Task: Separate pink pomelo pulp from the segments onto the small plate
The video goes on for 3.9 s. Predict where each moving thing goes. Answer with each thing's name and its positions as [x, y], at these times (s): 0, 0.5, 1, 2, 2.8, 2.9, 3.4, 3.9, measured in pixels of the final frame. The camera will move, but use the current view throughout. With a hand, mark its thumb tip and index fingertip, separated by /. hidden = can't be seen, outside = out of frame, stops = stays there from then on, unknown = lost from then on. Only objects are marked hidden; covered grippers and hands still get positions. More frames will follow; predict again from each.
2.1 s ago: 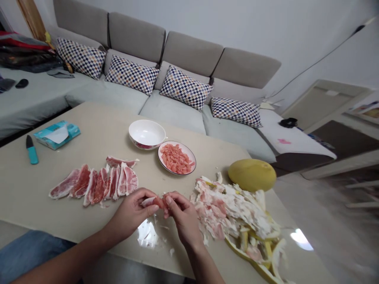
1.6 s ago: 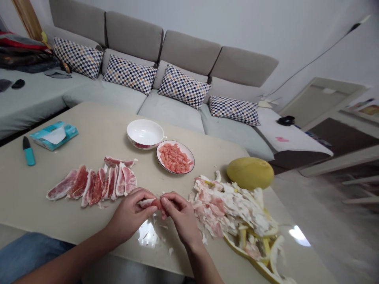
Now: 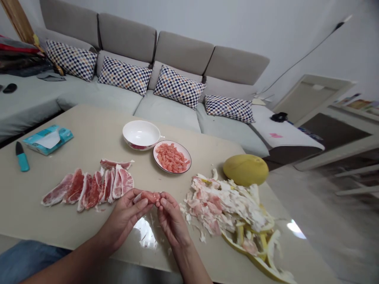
pink pomelo segment: [148, 197] [149, 198] [142, 190] [151, 201] [151, 204] [151, 202] [151, 200] [153, 208]
left hand: [148, 199]/[150, 197] [149, 200]/[149, 199] [142, 190]/[141, 188] [152, 207]/[152, 202] [151, 209]/[155, 211] [152, 207]/[152, 207] [152, 204]/[148, 200] [152, 213]/[158, 215]
right hand: [161, 200]/[162, 195] [165, 203]/[166, 196] [175, 189]/[173, 184] [164, 199]/[160, 196] [169, 193]/[169, 196] [171, 183]/[170, 186] [171, 176]/[167, 176] [164, 204]/[164, 211]

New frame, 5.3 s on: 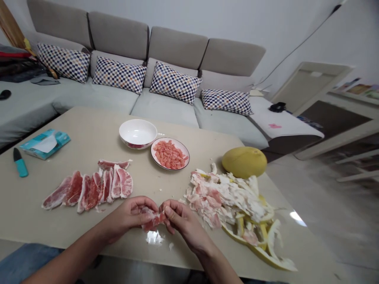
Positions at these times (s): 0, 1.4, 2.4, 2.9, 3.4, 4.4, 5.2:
pink pomelo segment: [152, 219] [148, 220] [146, 209] [147, 204] [151, 210] [148, 211] [156, 212]
left hand: [156, 215]/[158, 211] [154, 208]/[153, 213] [148, 199]/[150, 200] [148, 200]/[152, 195] [151, 207]/[153, 200] [150, 211]/[154, 203] [153, 207]/[162, 203]
right hand: [166, 205]/[164, 217] [156, 218]/[153, 217] [170, 183]/[166, 186] [175, 148]/[171, 142] [160, 201]/[156, 200] [190, 203]/[187, 199] [169, 221]/[170, 203]

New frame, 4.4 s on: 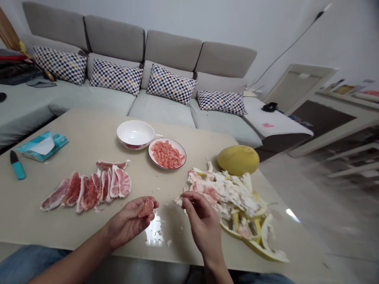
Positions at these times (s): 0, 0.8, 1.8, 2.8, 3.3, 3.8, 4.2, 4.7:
pink pomelo segment: [146, 208] [154, 209] [154, 213] [154, 210] [148, 200] [147, 198] [148, 203] [147, 203]
left hand: [148, 208]/[152, 201] [151, 204]/[159, 201] [157, 218]/[159, 215] [156, 211]/[157, 212] [149, 201]/[153, 200] [150, 203]/[151, 197] [152, 207]/[153, 200] [153, 209]/[154, 202]
right hand: [187, 199]/[183, 196] [167, 217]/[167, 200] [162, 219]/[159, 212] [162, 207]/[156, 208] [171, 162]/[169, 161] [157, 193]/[154, 189] [154, 204]/[153, 201] [157, 206]/[153, 203]

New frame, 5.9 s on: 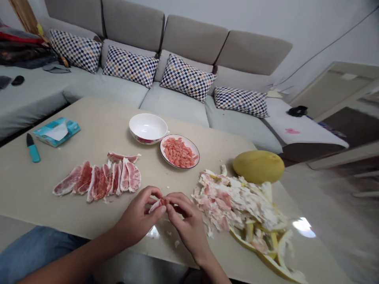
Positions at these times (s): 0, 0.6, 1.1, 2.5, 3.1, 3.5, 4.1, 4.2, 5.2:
pink pomelo segment: [159, 205] [158, 209] [160, 208] [160, 206] [158, 207] [156, 210] [159, 205] [159, 204] [153, 193]
left hand: [164, 207]/[163, 199] [154, 200]/[158, 202] [159, 208]/[164, 209] [165, 212]/[164, 209] [160, 206]/[164, 206] [151, 198]/[156, 189] [164, 210]/[165, 211] [165, 210]/[165, 210] [158, 197]/[160, 194]
right hand: [167, 204]/[161, 202] [165, 208]/[158, 207] [164, 210]/[155, 207] [170, 208]/[165, 205] [166, 209]/[160, 207] [166, 208]/[161, 208] [167, 208]/[165, 204] [168, 206]/[165, 204] [161, 195]/[159, 189]

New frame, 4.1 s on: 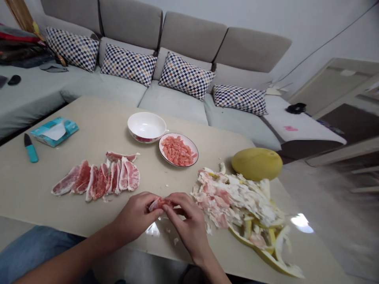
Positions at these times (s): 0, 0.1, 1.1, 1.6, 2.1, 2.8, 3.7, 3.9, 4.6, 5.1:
pink pomelo segment: [158, 204] [158, 202] [152, 191] [152, 187] [150, 184] [148, 179] [151, 182] [151, 182] [151, 184] [154, 186]
left hand: [163, 208]/[164, 209] [163, 208]/[164, 208] [156, 195]/[159, 192] [157, 190]/[159, 188] [153, 187]/[157, 184] [150, 182]/[154, 179] [152, 184]/[156, 182] [152, 185]/[157, 181] [156, 189]/[157, 181] [158, 192]/[152, 188]
right hand: [166, 206]/[163, 202] [167, 204]/[164, 202] [160, 193]/[157, 188] [163, 184]/[162, 182] [167, 179]/[164, 179] [173, 156]/[170, 157] [184, 156]/[177, 153] [184, 151]/[179, 151] [179, 157]/[177, 159] [162, 189]/[162, 189]

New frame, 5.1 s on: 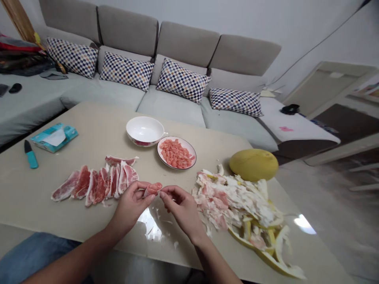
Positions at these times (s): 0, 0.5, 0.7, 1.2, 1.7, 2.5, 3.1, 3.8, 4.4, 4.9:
pink pomelo segment: [153, 189] [154, 194] [154, 195] [157, 195] [164, 211] [166, 216] [159, 216] [171, 211] [175, 207] [163, 212]
left hand: [156, 194]/[151, 191] [154, 200]/[153, 200] [154, 201]/[153, 201] [159, 199]/[156, 194] [164, 208]/[166, 204] [165, 215]/[169, 212] [156, 210]/[159, 214] [158, 206]/[157, 207] [159, 199]/[162, 201] [161, 202]/[160, 200]
right hand: [161, 192]/[160, 192] [158, 193]/[157, 197] [158, 193]/[158, 200] [170, 190]/[168, 190] [173, 208]/[169, 211] [170, 215]/[170, 219] [164, 213]/[160, 217] [179, 208]/[178, 214] [181, 203]/[179, 209] [171, 211]/[168, 211]

